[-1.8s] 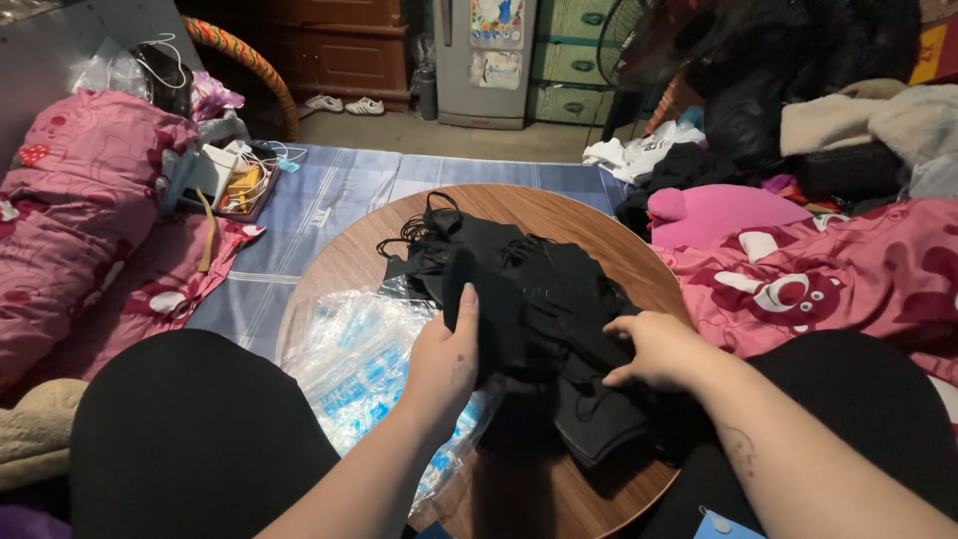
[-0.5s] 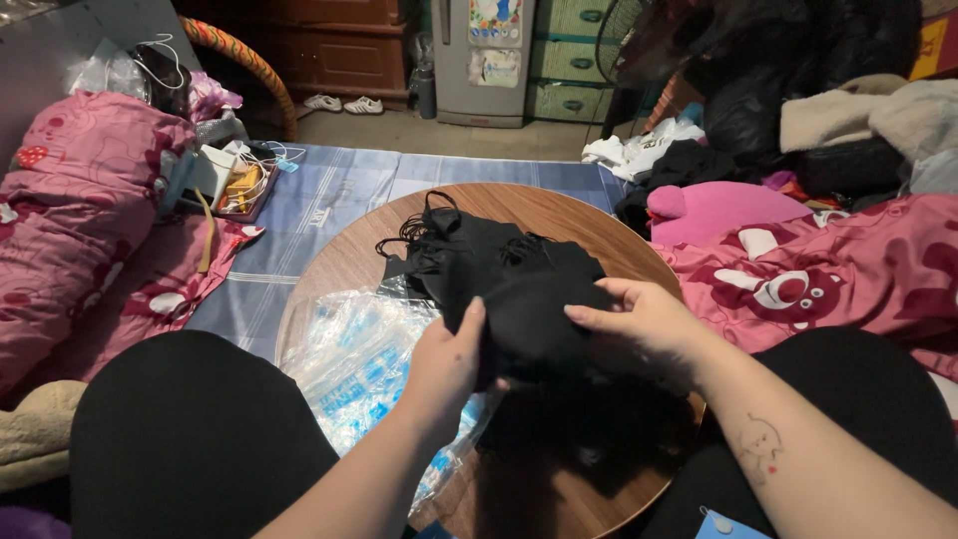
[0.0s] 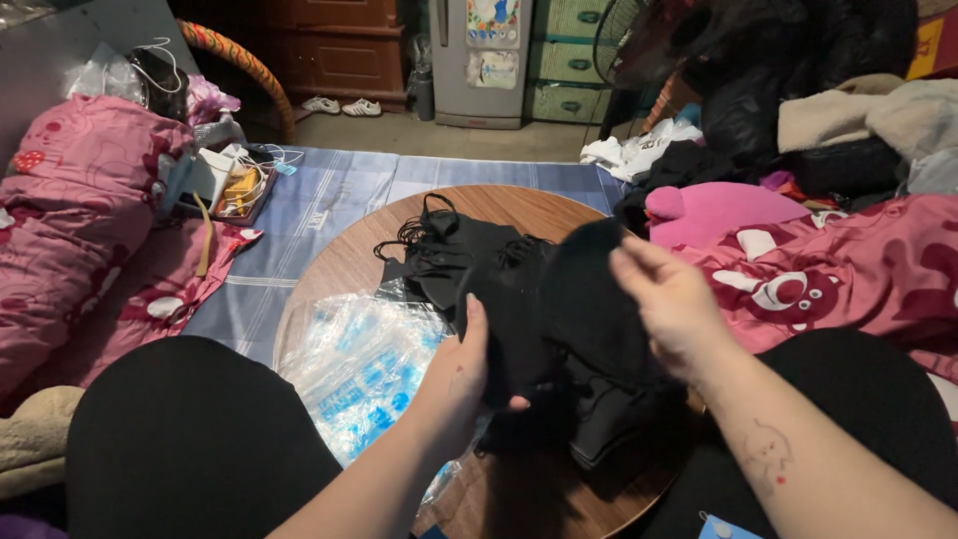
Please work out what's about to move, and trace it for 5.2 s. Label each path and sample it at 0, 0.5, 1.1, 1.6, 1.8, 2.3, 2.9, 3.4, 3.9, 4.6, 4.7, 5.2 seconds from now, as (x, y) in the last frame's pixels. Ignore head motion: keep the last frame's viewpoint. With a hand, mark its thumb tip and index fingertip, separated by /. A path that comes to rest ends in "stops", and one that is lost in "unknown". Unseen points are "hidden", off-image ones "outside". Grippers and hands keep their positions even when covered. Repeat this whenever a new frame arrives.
stack of black fabric pads: (501, 332) (518, 345) (524, 345) (525, 346) (523, 347) (522, 349) (514, 330) (475, 319) (477, 320) (509, 333) (515, 334) (462, 314)
black fabric pad: (591, 302) (540, 342) (539, 345) hidden hidden hidden hidden hidden hidden hidden hidden hidden
black fabric pad: hidden hidden hidden hidden hidden hidden hidden (603, 395) (603, 395) (580, 377) (579, 378) (533, 314)
left hand: (470, 295)/(521, 337) (514, 310)/(546, 353) (530, 334)/(542, 361) (528, 358)/(523, 372) (521, 353)/(518, 366) (509, 358)/(512, 361) (519, 342)/(520, 367) (462, 286)/(464, 330) (462, 298)/(492, 333) (528, 350)/(531, 353) (530, 359)/(533, 354) (466, 296)/(472, 331)
right hand: (620, 265)/(614, 244) (547, 313)/(538, 293) (546, 315)/(537, 293) (517, 344)/(514, 270) (506, 349)/(507, 262) (505, 347)/(502, 286) (520, 330)/(529, 255) (593, 354)/(597, 304) (601, 377)/(601, 328) (564, 338)/(552, 336) (563, 342)/(552, 339) (569, 299)/(582, 284)

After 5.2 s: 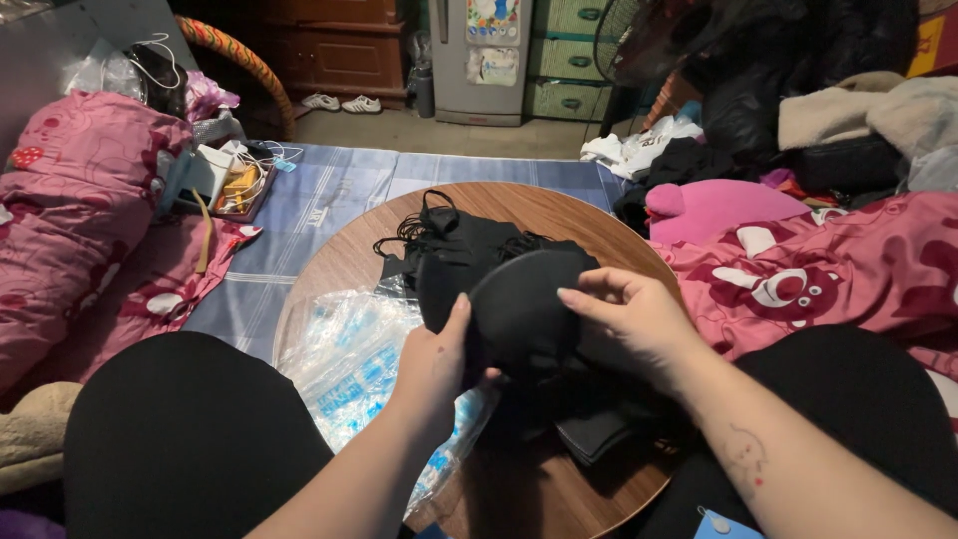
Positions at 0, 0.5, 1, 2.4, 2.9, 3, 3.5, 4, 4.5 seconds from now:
stack of black fabric pads: (461, 311) (495, 325) (521, 342) (516, 323) (488, 314) (485, 313) (488, 314) (491, 322) (507, 329)
black fabric pad: (531, 311) (540, 329) (535, 342) hidden hidden hidden hidden hidden hidden
black fabric pad: hidden hidden hidden hidden (601, 398) (601, 398) (603, 390) (561, 352) (564, 361)
left hand: (465, 293)/(471, 328) (508, 303)/(537, 343) (531, 325)/(549, 353) (512, 312)/(512, 353) (471, 279)/(490, 324) (470, 279)/(487, 324) (477, 291)/(491, 340) (512, 320)/(505, 353) (525, 332)/(517, 363)
right hand: (568, 297)/(581, 282) (558, 297)/(550, 276) (544, 309)/(534, 290) (545, 322)/(543, 270) (593, 368)/(604, 319) (595, 376)/(603, 322) (604, 352)/(604, 342) (574, 312)/(558, 306) (566, 317)/(555, 308)

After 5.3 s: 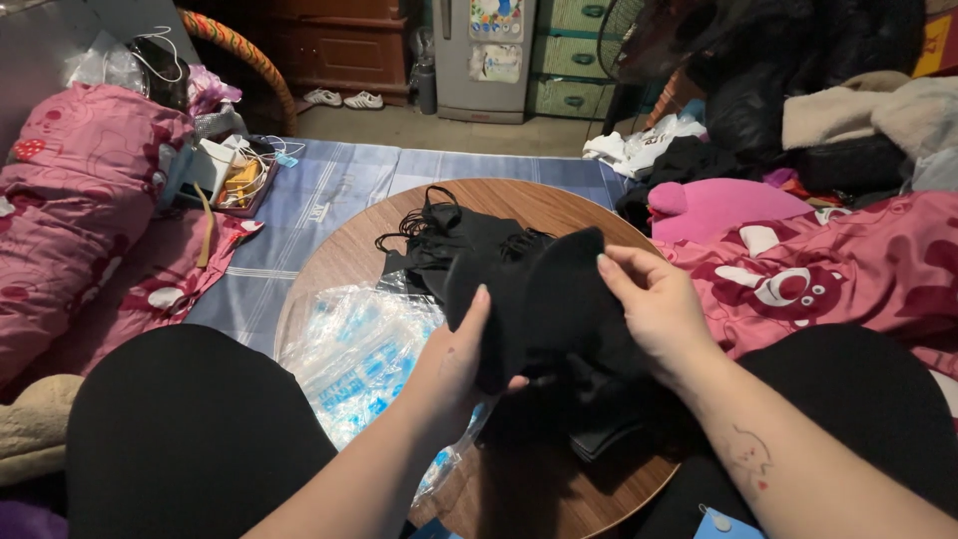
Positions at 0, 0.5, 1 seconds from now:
stack of black fabric pads: (486, 311) (514, 329) (530, 333)
black fabric pad: (572, 302) (541, 337) (539, 333)
left hand: (495, 278)/(493, 324) (509, 292)/(551, 350) (544, 329)/(555, 353)
right hand: (594, 261)/(595, 252) (551, 297)/(547, 296) (553, 299)/(549, 299)

